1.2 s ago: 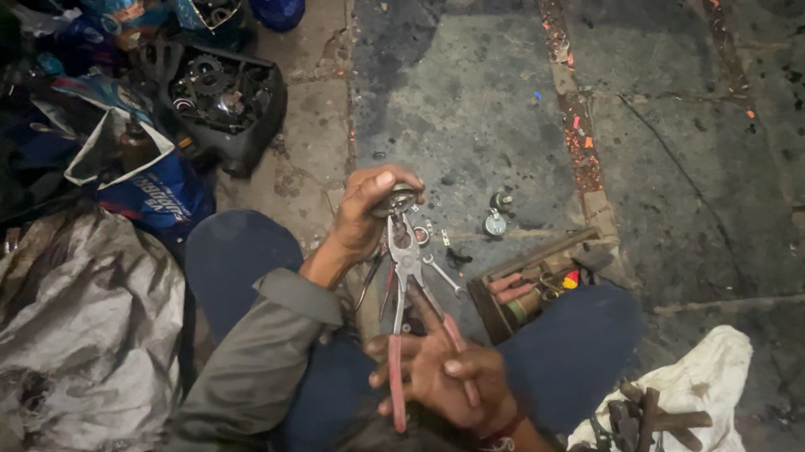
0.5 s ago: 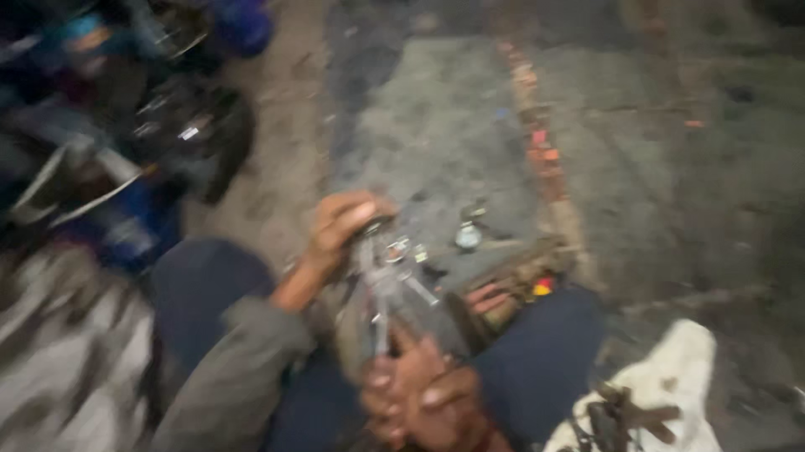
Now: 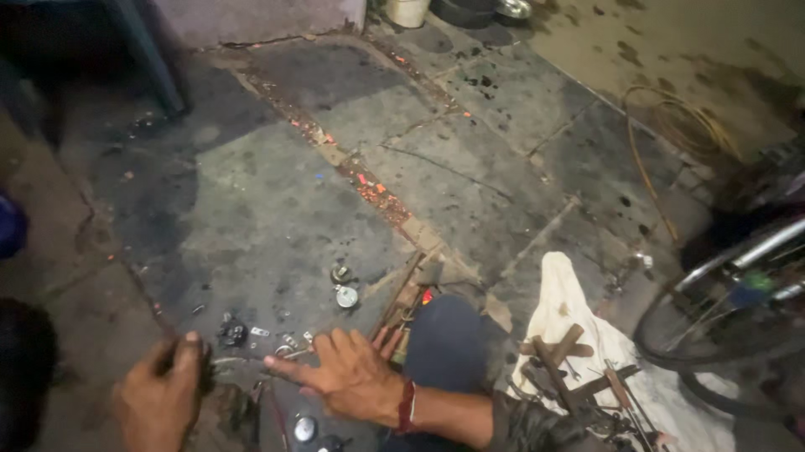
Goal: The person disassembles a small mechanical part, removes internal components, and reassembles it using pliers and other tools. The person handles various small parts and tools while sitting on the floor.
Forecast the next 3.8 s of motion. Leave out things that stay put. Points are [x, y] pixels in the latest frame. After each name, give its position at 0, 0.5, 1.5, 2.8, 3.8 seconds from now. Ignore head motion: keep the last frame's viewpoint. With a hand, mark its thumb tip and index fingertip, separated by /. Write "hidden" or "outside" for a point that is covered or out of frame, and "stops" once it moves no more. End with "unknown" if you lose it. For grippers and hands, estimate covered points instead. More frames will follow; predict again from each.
red-handled pliers: [258, 360] [241, 423] [231, 419] [232, 424] [276, 354]
round metal bicycle bell part: [182, 360] [173, 354] [183, 353] [182, 354] [185, 332]
left hand: [192, 344]/[180, 345] [143, 337]/[184, 328] [155, 352]/[200, 331] [150, 346]/[195, 327] [193, 323]/[197, 323]
right hand: [302, 390]/[265, 362] outside/[259, 435] outside/[223, 441] outside/[230, 434] [316, 413]/[284, 356]

